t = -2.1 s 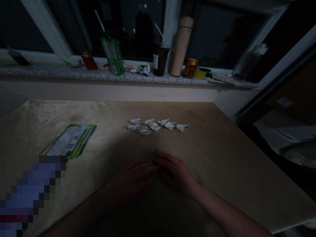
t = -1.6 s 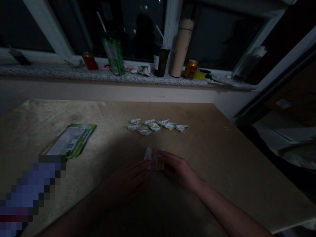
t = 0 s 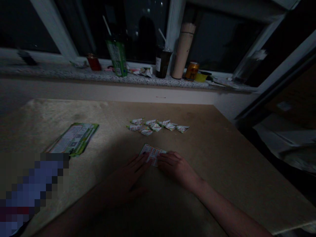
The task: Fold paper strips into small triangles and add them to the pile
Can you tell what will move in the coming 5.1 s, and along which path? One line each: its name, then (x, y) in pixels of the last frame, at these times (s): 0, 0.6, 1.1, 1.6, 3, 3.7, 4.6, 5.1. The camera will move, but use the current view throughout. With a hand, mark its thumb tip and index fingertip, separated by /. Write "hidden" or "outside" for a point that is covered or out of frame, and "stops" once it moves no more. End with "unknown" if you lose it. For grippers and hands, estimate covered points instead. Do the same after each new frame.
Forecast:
right hand: (160, 168)/(156, 167) (156, 157)/(155, 158) (162, 167)/(157, 163) (156, 155)/(159, 156) (156, 152)/(160, 153) (156, 152)/(160, 153) (152, 159)/(160, 154) (156, 160)/(161, 153)

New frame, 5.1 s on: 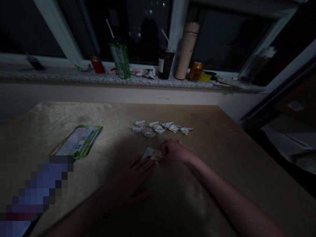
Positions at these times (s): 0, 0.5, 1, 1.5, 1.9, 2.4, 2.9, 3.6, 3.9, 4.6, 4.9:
left hand: (150, 196)/(158, 166) (150, 195)/(158, 166) (150, 195)/(158, 166) (150, 194)/(158, 166) (151, 193)/(158, 166) (151, 188)/(158, 167) (151, 186)/(158, 166) (146, 177)/(153, 171) (148, 176)/(153, 170) (142, 170)/(151, 162) (142, 171)/(151, 165)
right hand: (160, 163)/(164, 156) (163, 160)/(165, 155) (168, 160)/(166, 153) (169, 160)/(167, 153) (169, 159)/(167, 154) (169, 160)/(166, 154) (167, 162)/(156, 159) (155, 171)/(155, 167) (158, 172)/(155, 170) (158, 167)/(158, 170) (160, 160)/(160, 164)

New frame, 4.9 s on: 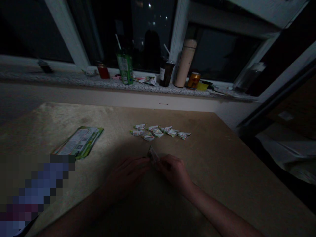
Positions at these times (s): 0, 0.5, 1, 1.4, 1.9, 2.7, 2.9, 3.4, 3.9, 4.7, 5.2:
printed paper strip: (154, 158) (156, 159) (157, 163) (154, 166) (154, 166) (153, 162) stops
left hand: (140, 172)/(150, 167) (145, 180)/(154, 172) (148, 183)/(158, 170) (148, 181)/(156, 172) (147, 185)/(153, 172) (146, 176)/(152, 169) (143, 172)/(150, 157) (148, 182)/(154, 164) (150, 189)/(154, 164) stops
right hand: (159, 163)/(159, 167) (160, 159)/(163, 155) (161, 168)/(162, 164) (161, 174)/(158, 169) (159, 173)/(161, 173) (156, 170)/(156, 171) (156, 166)/(158, 170) (156, 161)/(155, 161) (155, 162)/(151, 161) (155, 164)/(153, 165) (156, 165)/(155, 166)

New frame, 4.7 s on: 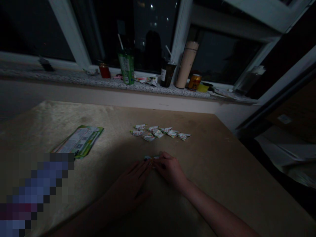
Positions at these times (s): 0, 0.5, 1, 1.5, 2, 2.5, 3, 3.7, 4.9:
left hand: (149, 191)/(154, 166) (149, 192)/(155, 166) (149, 194)/(155, 166) (149, 194)/(157, 168) (151, 197)/(157, 168) (153, 203)/(158, 168) (154, 203)/(158, 168) (149, 201)/(157, 169) (150, 206)/(152, 168)
right hand: (155, 164)/(153, 166) (155, 166)/(154, 167) (158, 164)/(154, 164) (160, 166)/(162, 165) (161, 167)/(162, 166) (159, 167)/(161, 165) (159, 167)/(161, 166) (159, 167)/(161, 166) (158, 170)/(152, 163)

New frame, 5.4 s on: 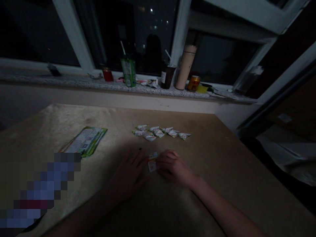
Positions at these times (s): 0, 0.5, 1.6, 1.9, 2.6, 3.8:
left hand: (149, 176)/(151, 159) (151, 166)/(152, 159) (149, 162)/(148, 147) (146, 162)/(150, 155) (147, 185)/(154, 165) (148, 197)/(156, 167)
right hand: (159, 172)/(155, 168) (158, 174)/(156, 171) (158, 175)/(152, 169) (160, 175)/(153, 170) (159, 173)/(161, 170) (158, 160)/(163, 161)

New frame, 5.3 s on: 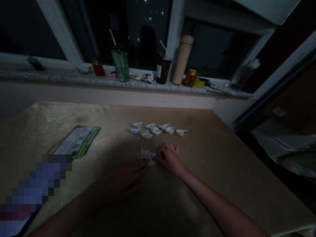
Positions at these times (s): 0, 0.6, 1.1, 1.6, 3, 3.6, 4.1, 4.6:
left hand: (141, 186)/(151, 168) (141, 187)/(151, 169) (142, 182)/(150, 168) (146, 186)/(154, 166) (149, 193)/(156, 166) (150, 194)/(156, 166) (153, 192)/(157, 166) (149, 188)/(156, 166)
right hand: (154, 157)/(159, 157) (154, 157)/(158, 157) (154, 156)/(158, 157) (155, 156)/(158, 157) (161, 160)/(160, 154) (164, 158)/(161, 155) (165, 157)/(161, 156) (166, 158)/(150, 151)

